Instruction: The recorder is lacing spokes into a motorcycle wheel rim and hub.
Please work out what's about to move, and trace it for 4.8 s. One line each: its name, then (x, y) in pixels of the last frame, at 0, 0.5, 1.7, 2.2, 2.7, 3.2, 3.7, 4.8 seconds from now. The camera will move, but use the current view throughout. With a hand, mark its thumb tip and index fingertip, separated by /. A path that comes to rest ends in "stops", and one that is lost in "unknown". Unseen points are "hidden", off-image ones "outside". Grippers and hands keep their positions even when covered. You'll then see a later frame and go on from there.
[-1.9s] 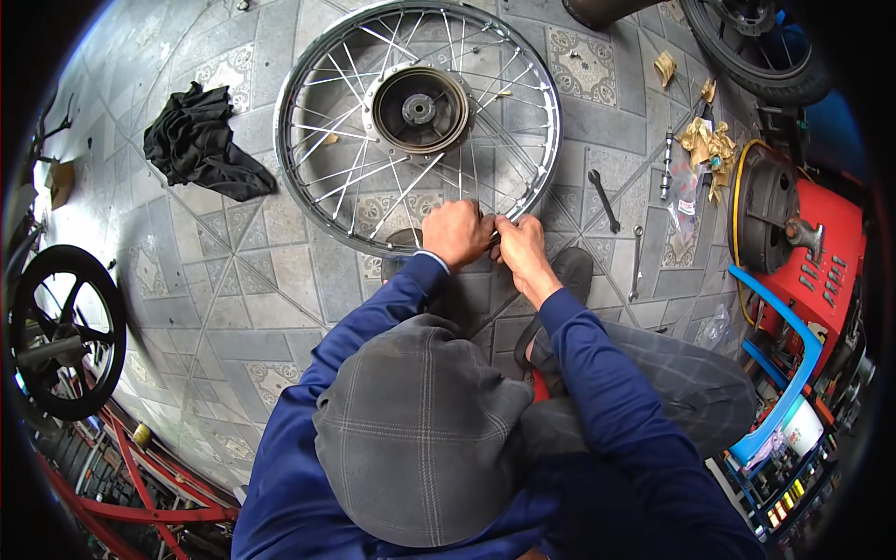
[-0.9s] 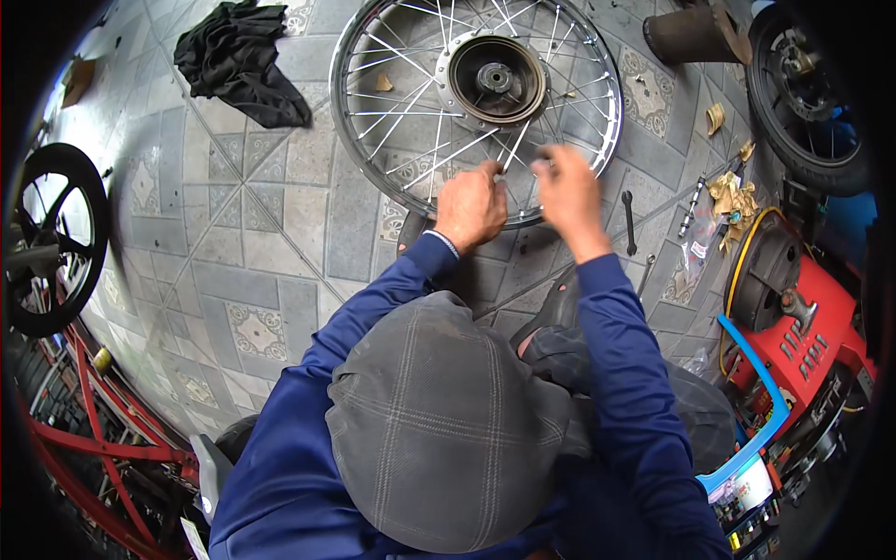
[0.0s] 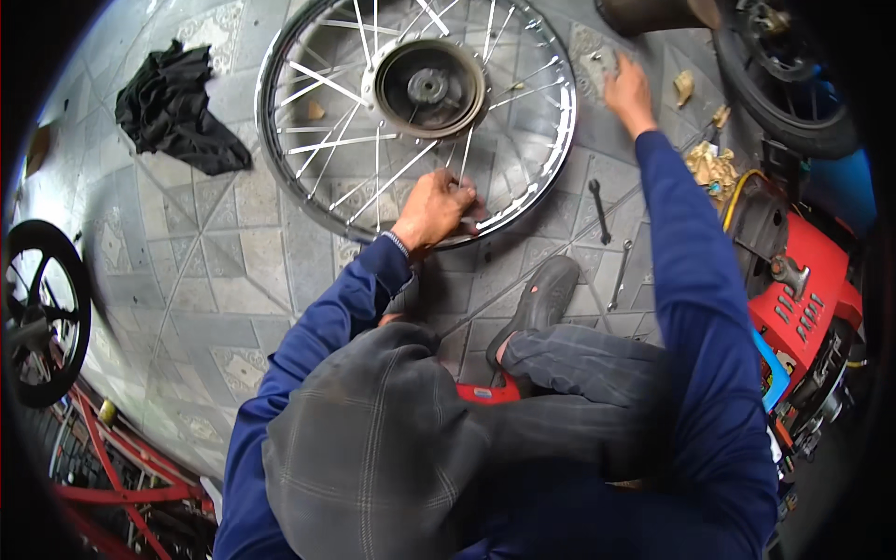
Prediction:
small metal spoke nipple: (612, 56) (623, 98) (506, 232) (509, 230) (505, 234) hidden hidden hidden
left hand: (473, 191)/(473, 192) (478, 189)/(474, 186) (479, 187)/(478, 182) (480, 185)/(479, 180) (481, 188)/(475, 182) (487, 215)/(494, 202) (489, 214)/(483, 204) (491, 215)/(485, 199)
right hand: (607, 70)/(612, 58) (612, 99)/(614, 97) (513, 217)/(510, 208) (513, 218)/(514, 209) (511, 221)/(508, 211) (504, 223)/(501, 222) (506, 218)/(500, 220) (505, 233)/(494, 216)

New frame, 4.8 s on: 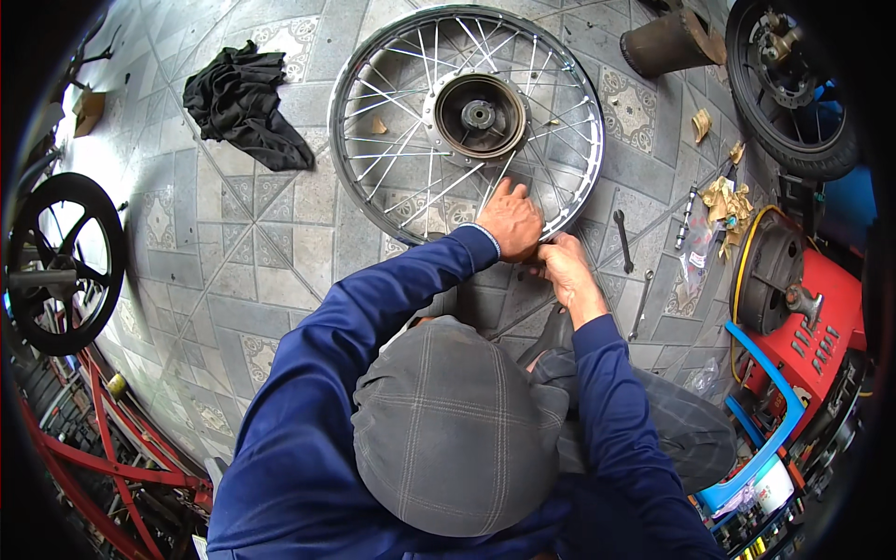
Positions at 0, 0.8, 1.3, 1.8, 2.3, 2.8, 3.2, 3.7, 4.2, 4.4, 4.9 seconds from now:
small metal spoke nipple: hidden hidden hidden (616, 121) (564, 257) (530, 265) (534, 256) (547, 240) (562, 239) (540, 251) (537, 250)
left hand: (526, 237)/(521, 223) (524, 231)/(517, 224) (524, 231)/(518, 224) (525, 236)/(522, 226) (525, 229)/(518, 222) (535, 232)/(528, 223) (535, 226)/(528, 219) (503, 196)/(507, 204) (549, 206)/(540, 208) (540, 206)/(527, 201) (536, 207)/(529, 206)
right hand: (538, 254)/(528, 238) (533, 253)/(525, 245) (631, 161)/(632, 145) (617, 133)/(621, 125) (569, 257)/(565, 258) (534, 263)/(530, 264) (528, 252)/(527, 252) (548, 234)/(550, 242) (565, 237)/(565, 236) (540, 250)/(540, 247) (538, 236)/(540, 232)

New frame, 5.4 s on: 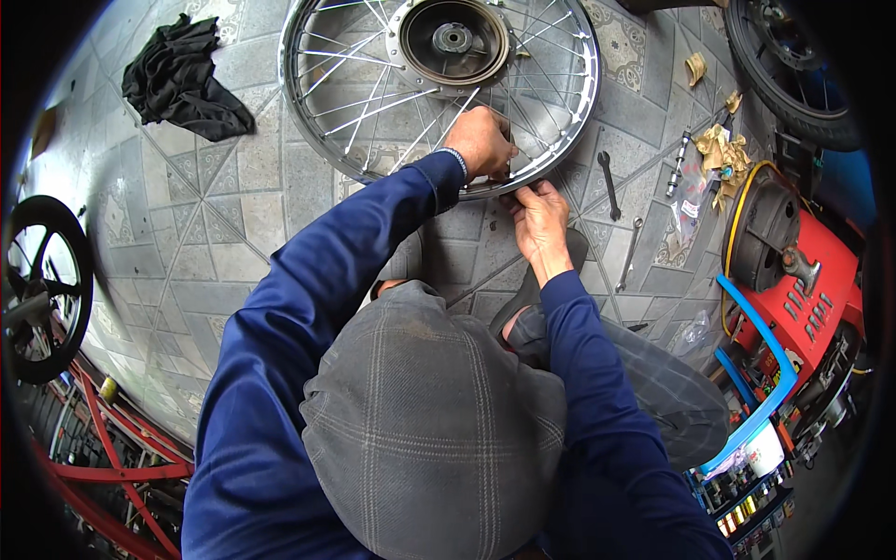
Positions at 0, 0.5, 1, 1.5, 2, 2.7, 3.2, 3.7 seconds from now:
left hand: (514, 153)/(505, 149) (513, 152)/(503, 147) (514, 167)/(491, 170) (508, 165)/(491, 168) (517, 167)/(501, 167) (514, 167)/(498, 168) (507, 166)/(491, 169) (506, 167)/(485, 167)
right hand: (518, 183)/(519, 174) (519, 183)/(524, 173) (529, 169)/(525, 167) (533, 160)/(527, 173) (542, 157)/(531, 168) (538, 157)/(528, 168) (533, 158)/(524, 172) (524, 163)/(516, 179)

